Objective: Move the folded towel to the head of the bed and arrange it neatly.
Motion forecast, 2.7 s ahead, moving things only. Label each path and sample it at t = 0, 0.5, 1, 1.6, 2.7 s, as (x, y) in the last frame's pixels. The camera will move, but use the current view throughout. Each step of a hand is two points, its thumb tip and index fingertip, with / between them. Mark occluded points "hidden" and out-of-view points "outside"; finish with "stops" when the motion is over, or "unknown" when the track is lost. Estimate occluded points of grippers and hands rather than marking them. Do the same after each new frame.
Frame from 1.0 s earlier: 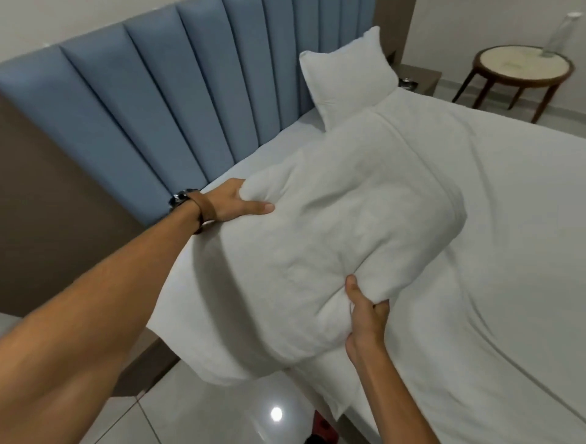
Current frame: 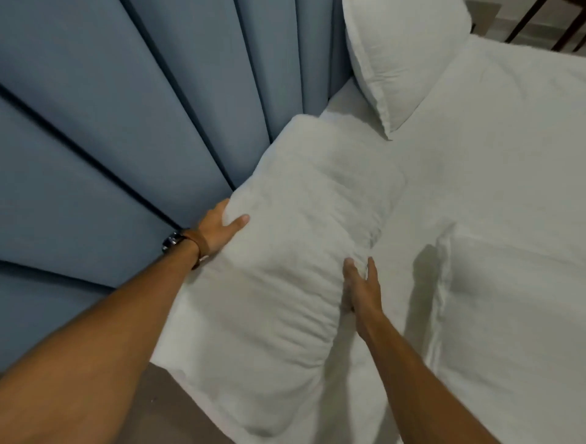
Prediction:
folded white padded towel: (284, 270) (259, 268) (277, 272) (304, 291) hidden
white pillow with flanged edge: (517, 343) (517, 343) (517, 343) outside (296, 268)
left hand: (250, 217)/(239, 204) (232, 240)/(213, 253) (284, 286)/(266, 258) (491, 374)/(437, 330) (269, 175)/(251, 141)
right hand: (344, 259)/(357, 260) (307, 307)/(289, 327) (317, 326)/(337, 325) outside (340, 268)/(371, 250)

